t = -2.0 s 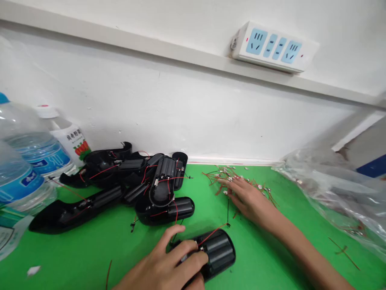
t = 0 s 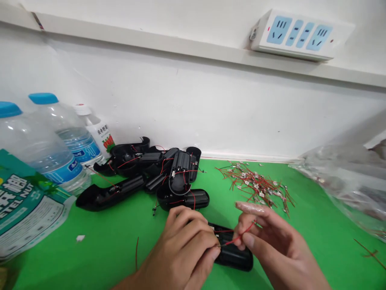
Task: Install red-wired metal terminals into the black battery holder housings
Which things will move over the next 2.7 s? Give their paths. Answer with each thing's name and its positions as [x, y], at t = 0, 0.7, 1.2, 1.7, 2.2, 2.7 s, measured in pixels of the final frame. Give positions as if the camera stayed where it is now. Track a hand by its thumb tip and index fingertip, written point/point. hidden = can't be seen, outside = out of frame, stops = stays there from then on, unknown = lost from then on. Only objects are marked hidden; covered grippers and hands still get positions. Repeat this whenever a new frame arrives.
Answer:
black battery holder housing: [223, 246] [220, 245] [217, 248] [217, 253] [218, 251] [220, 248]
red-wired metal terminal: [235, 239] [241, 248] [229, 248] hidden hidden hidden
left hand: [214, 242]/[222, 252] [219, 265]/[219, 225] [222, 268]/[216, 225] [223, 272]/[221, 228] [223, 272]/[219, 235] [226, 288]/[218, 240]
right hand: [246, 231]/[242, 211] [245, 254]/[230, 263] [235, 247]/[225, 249] [231, 251]/[224, 258] [228, 254]/[220, 271] [224, 256]/[216, 276]

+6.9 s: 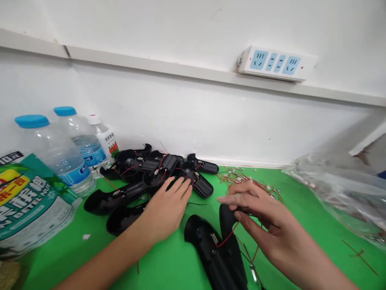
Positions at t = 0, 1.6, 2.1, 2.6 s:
black battery holder housing: [210, 252] hidden [197, 243] [204, 261]
red-wired metal terminal: hidden [263, 207] [209, 237] [210, 259]
right hand: [237, 208]/[217, 205] [263, 202]/[264, 214] [212, 234]/[210, 245] [221, 250]/[213, 253]

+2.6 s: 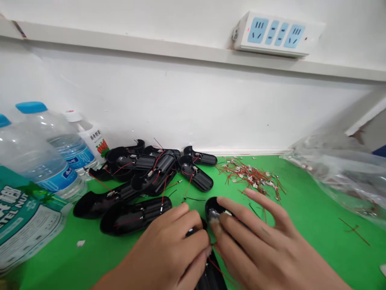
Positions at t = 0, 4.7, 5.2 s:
black battery holder housing: [208, 266] [233, 276] [230, 274]
left hand: [205, 242]/[205, 260] outside/[233, 277] outside/[232, 277]

